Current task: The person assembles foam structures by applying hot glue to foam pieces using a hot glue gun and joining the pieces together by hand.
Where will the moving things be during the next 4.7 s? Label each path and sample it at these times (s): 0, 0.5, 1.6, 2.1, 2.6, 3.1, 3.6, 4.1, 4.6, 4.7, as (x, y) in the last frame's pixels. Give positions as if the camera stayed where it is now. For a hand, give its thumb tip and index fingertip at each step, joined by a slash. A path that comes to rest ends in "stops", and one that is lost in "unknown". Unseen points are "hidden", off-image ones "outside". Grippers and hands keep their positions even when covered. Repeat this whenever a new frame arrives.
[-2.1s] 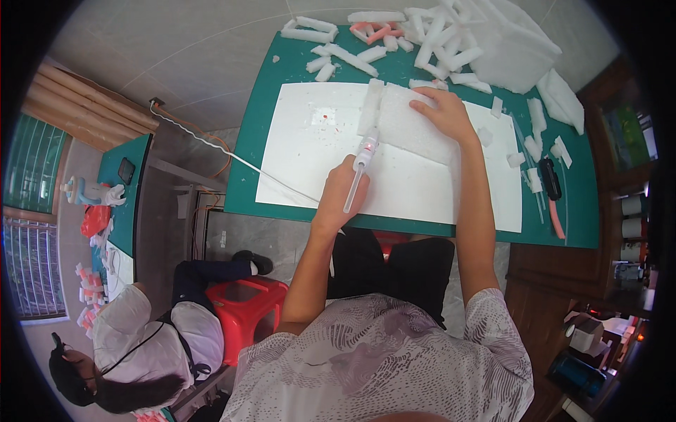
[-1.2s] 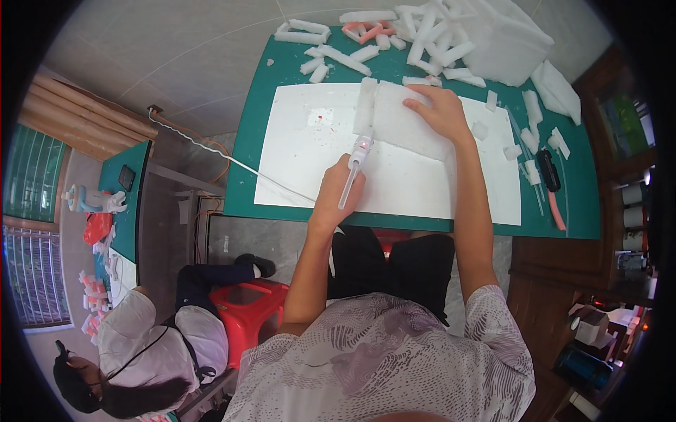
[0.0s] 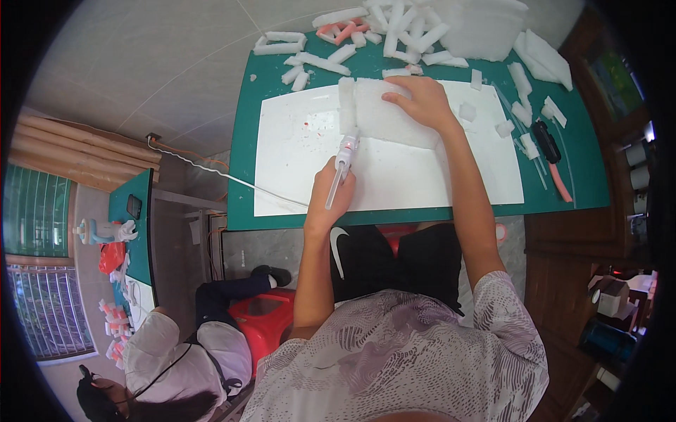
white hot glue gun: (346, 151) (348, 152) (347, 151) (348, 151) (354, 150) (360, 156) (292, 179) (301, 141) (294, 146) (294, 146)
white foam sheet: (394, 114) hidden (394, 113) (395, 113) (396, 112) (398, 112) (401, 107) (413, 121) (390, 148) (392, 150)
white foam strip: (346, 105) (346, 105) (346, 105) (346, 105) (346, 105) (354, 103) (359, 90) (364, 103) (339, 144) (340, 148)
left hand: (346, 170)/(345, 171) (346, 168)/(346, 169) (346, 170)/(346, 168) (346, 170)/(346, 171) (350, 172)/(347, 172) (357, 179)/(348, 174) (302, 200)/(304, 189) (286, 165)/(284, 141) (342, 148)/(338, 133) (343, 150)/(339, 137)

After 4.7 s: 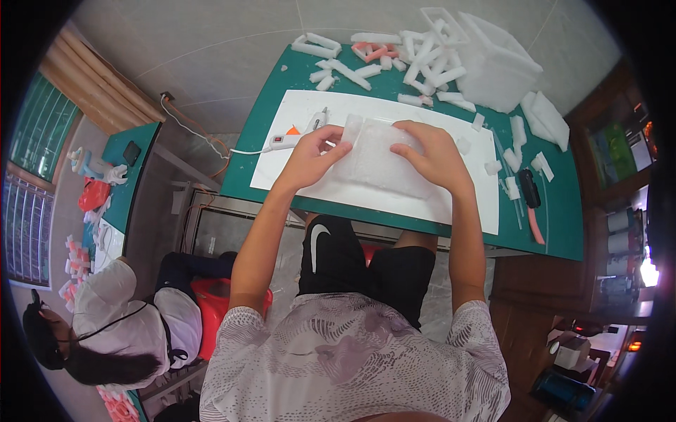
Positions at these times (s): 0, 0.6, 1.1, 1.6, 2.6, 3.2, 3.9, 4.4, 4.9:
white foam sheet: (392, 158) (390, 161) (391, 212) (399, 231) (466, 208) (449, 172) (435, 141) (410, 120) (406, 127)
white foam strip: (348, 146) (342, 152) (353, 222) (362, 242) (299, 209) (343, 147) (347, 120) stops
left hand: (349, 147)/(349, 137) (339, 149)/(346, 141) (345, 235)/(355, 206) (360, 253)/(362, 232) (294, 210)/(298, 192) (319, 141)/(317, 135) (355, 149)/(353, 139) (287, 152)/(299, 131) (300, 152)/(303, 135)
right hand: (395, 147)/(398, 128) (398, 153)/(401, 134) (411, 217)/(411, 192) (413, 241)/(414, 218) (487, 207)/(495, 189) (459, 160)/(468, 145) (442, 133)/(450, 116) (420, 120)/(420, 100) (421, 130)/(413, 108)

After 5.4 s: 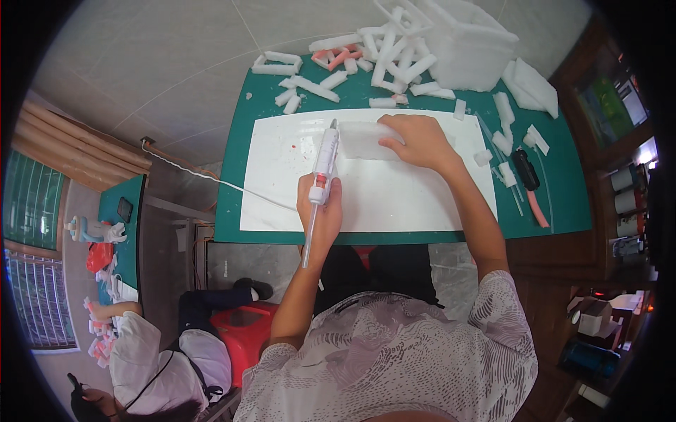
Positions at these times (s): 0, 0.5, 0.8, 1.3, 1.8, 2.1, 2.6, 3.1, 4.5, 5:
white hot glue gun: (324, 165) (334, 163) (340, 163) (347, 170) (347, 166) (347, 164) (345, 167) stops
left hand: (335, 180)/(329, 181) (342, 179)/(339, 180) (345, 179)/(342, 181) (347, 182)/(344, 176) (348, 180)/(346, 175) (349, 179)/(348, 176) (349, 180)/(346, 178) stops

